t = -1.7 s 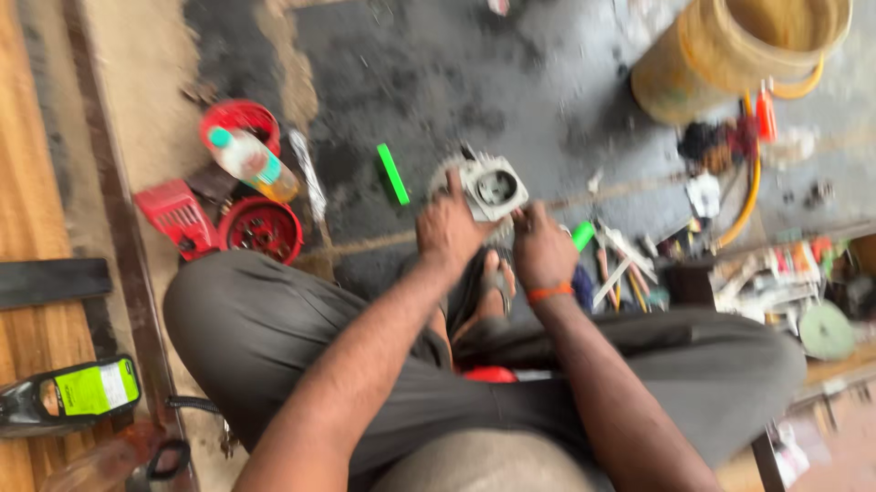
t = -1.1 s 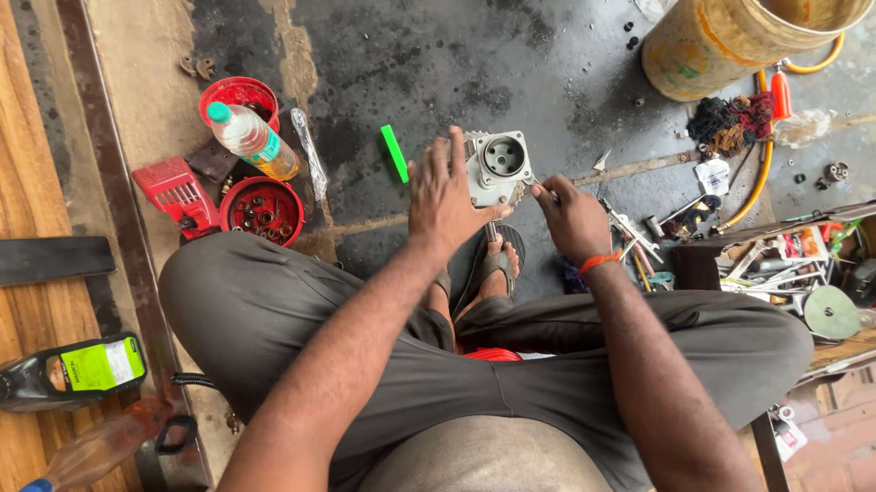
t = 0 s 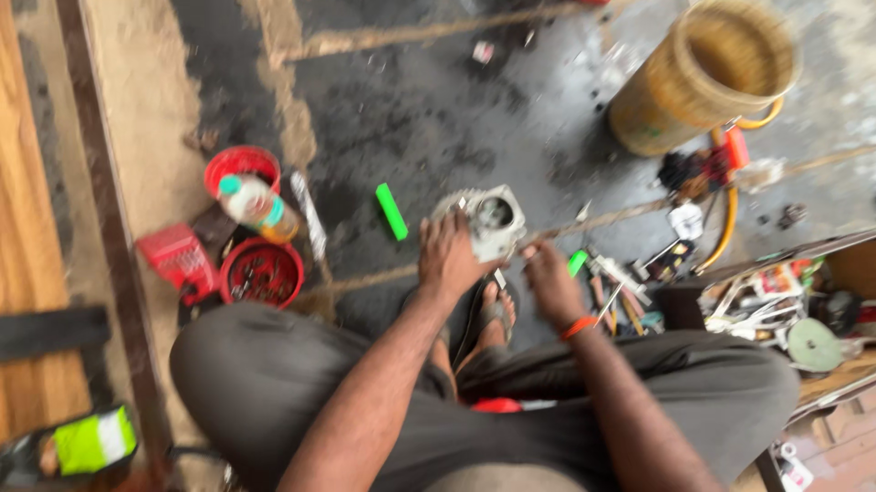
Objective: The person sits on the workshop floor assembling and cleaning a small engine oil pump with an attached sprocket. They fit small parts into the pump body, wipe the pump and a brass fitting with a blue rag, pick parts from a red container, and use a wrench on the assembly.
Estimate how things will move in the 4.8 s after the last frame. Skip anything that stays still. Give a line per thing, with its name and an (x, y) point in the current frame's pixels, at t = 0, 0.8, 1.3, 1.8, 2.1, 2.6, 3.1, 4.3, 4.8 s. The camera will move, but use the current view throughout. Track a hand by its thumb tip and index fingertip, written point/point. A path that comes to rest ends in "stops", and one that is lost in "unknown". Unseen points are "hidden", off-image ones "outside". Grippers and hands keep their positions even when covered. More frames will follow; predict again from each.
small steel wrench: (521, 240) (527, 236) (517, 253) (526, 246) (522, 243) (523, 245) (515, 263) (524, 242) (533, 257)
left hand: (508, 265)/(458, 203) (498, 271)/(468, 204) (511, 268)/(468, 213) (509, 265)/(470, 211) (494, 269)/(470, 201) stops

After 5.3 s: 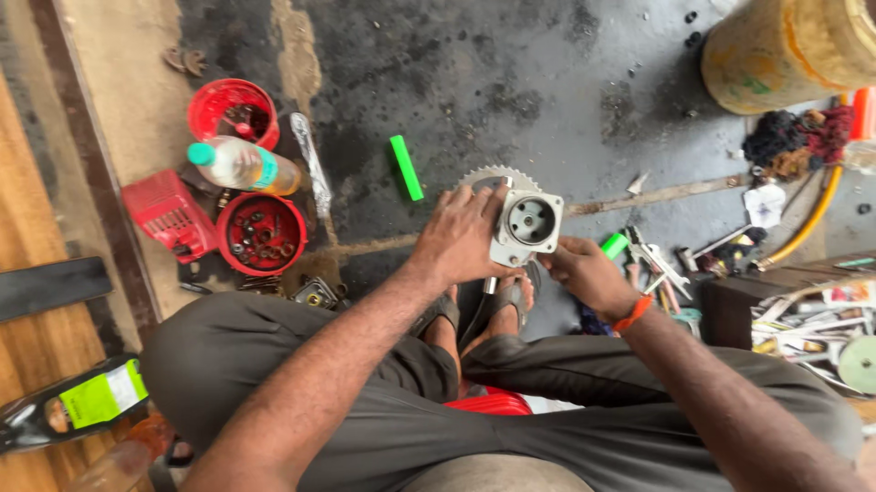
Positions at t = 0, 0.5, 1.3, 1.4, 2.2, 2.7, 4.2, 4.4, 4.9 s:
silver oil pump with sprocket: (519, 225) (514, 209) (516, 195) (517, 195) (516, 204) (516, 209) (506, 195) stops
small steel wrench: hidden hidden (566, 221) (566, 218) (556, 221) (549, 230) (545, 224) (544, 228) (554, 231)
left hand: (519, 273)/(500, 180) (516, 254)/(499, 167) (523, 249)/(485, 160) (522, 249)/(485, 160) (524, 261)/(488, 164) (520, 261)/(492, 166) (538, 235)/(473, 185) (540, 237)/(476, 178) (532, 242)/(481, 193)
right hand: (545, 249)/(549, 267) (527, 250)/(524, 255) (577, 216)/(573, 222) (575, 210)/(573, 218) (555, 219)/(567, 211) (551, 228)/(564, 223) (546, 226)/(558, 234) (543, 229)/(552, 240) (558, 243)/(564, 237)

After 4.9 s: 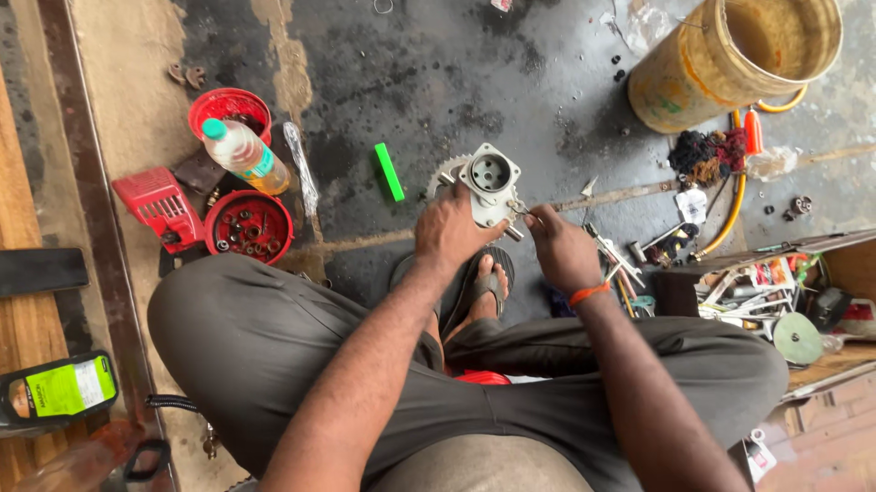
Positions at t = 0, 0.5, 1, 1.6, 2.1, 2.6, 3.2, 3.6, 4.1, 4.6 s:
left hand: (506, 224)/(460, 184) (504, 224)/(458, 171) (507, 226)/(461, 175) (496, 228)/(463, 180) (495, 227)/(468, 174) (506, 223)/(464, 176) (515, 212)/(457, 168) (508, 221)/(462, 163) (496, 227)/(465, 175) (501, 227)/(459, 178)
right hand: (529, 220)/(533, 218) (522, 212)/(530, 213) (520, 223)/(527, 227) (522, 215)/(530, 213) (518, 215)/(530, 216) (520, 214)/(523, 208) (520, 204)/(528, 211) (527, 217)/(534, 219) (518, 213)/(521, 210) (515, 215)/(520, 208)

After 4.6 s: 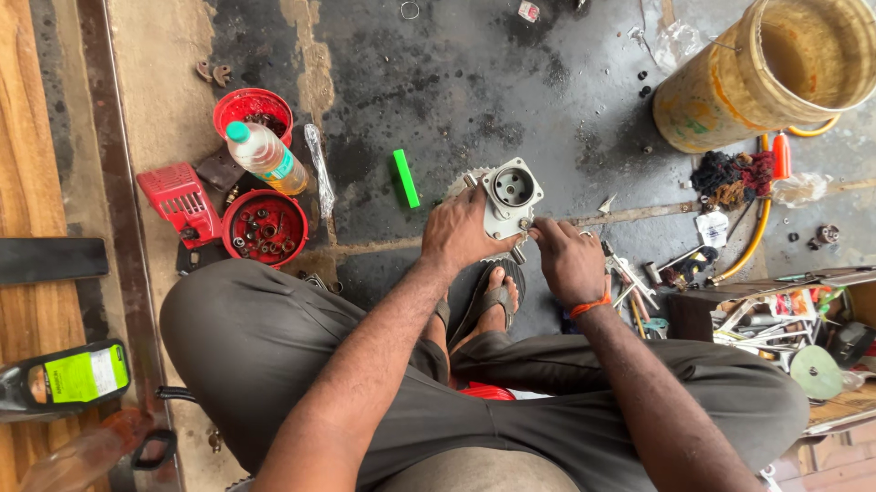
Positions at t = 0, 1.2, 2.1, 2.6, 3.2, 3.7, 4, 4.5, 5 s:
silver oil pump with sprocket: (504, 201) (489, 202) (493, 200) (494, 201) (489, 203) (496, 214) (490, 212) (492, 217) (492, 225)
left hand: (518, 242)/(478, 190) (527, 245)/(453, 186) (528, 231)/(459, 175) (531, 233)/(458, 182) (526, 228)/(441, 190) (490, 257)/(472, 153) (505, 252)/(480, 172) (473, 267)/(497, 171) (479, 277)/(508, 189)

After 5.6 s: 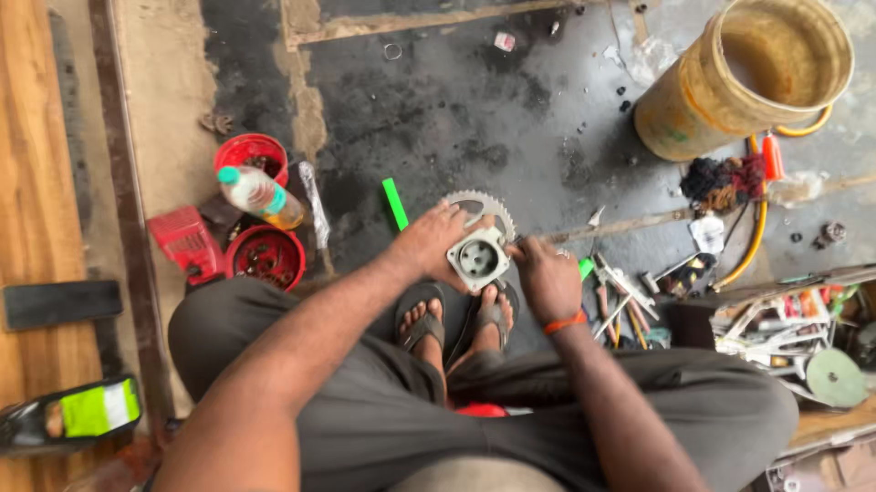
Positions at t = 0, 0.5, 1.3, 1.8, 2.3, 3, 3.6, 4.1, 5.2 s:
silver oil pump with sprocket: (478, 249) (480, 245) (483, 241) (483, 233) (485, 232) (486, 239) (480, 230) (482, 229) (487, 233)
small steel wrench: (513, 249) (510, 264) (514, 262) (524, 255) (515, 265) (537, 250) (556, 238) (512, 246) (515, 252)
left hand: (468, 296)/(494, 213) (474, 289)/(486, 206) (487, 284)/(481, 203) (497, 274)/(462, 196) (499, 272)/(463, 196) (506, 276)/(461, 206) (503, 258)/(441, 194) (486, 273)/(458, 182) (495, 268)/(463, 214)
right hand: (509, 251)/(527, 256) (508, 267)/(521, 266) (510, 263)/(519, 263) (526, 266)/(533, 261) (513, 268)/(525, 264) (512, 271)/(524, 272) (554, 246)/(562, 241) (513, 252)/(521, 248) (513, 251)/(525, 252)

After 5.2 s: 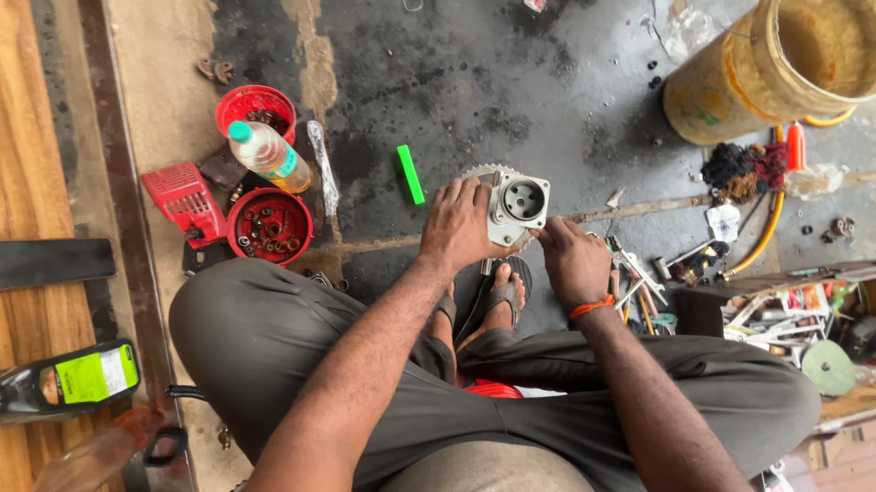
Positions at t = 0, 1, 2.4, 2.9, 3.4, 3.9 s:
small steel wrench: (535, 231) (542, 240) (537, 233) (542, 273) (545, 304) (545, 304)
dark blue rag: (597, 319) (597, 319) (597, 319) (597, 319) (577, 304) (509, 298)
left hand: (513, 246)/(484, 187) (528, 243)/(482, 175) (540, 239)/(485, 192) (514, 245)/(472, 176) (474, 194)/(440, 177) (495, 229)/(530, 258)
right hand: (536, 230)/(547, 232) (544, 241)/(550, 232) (535, 237)/(540, 234) (529, 301)/(547, 292) (580, 271)/(586, 276) (517, 296)/(523, 260)

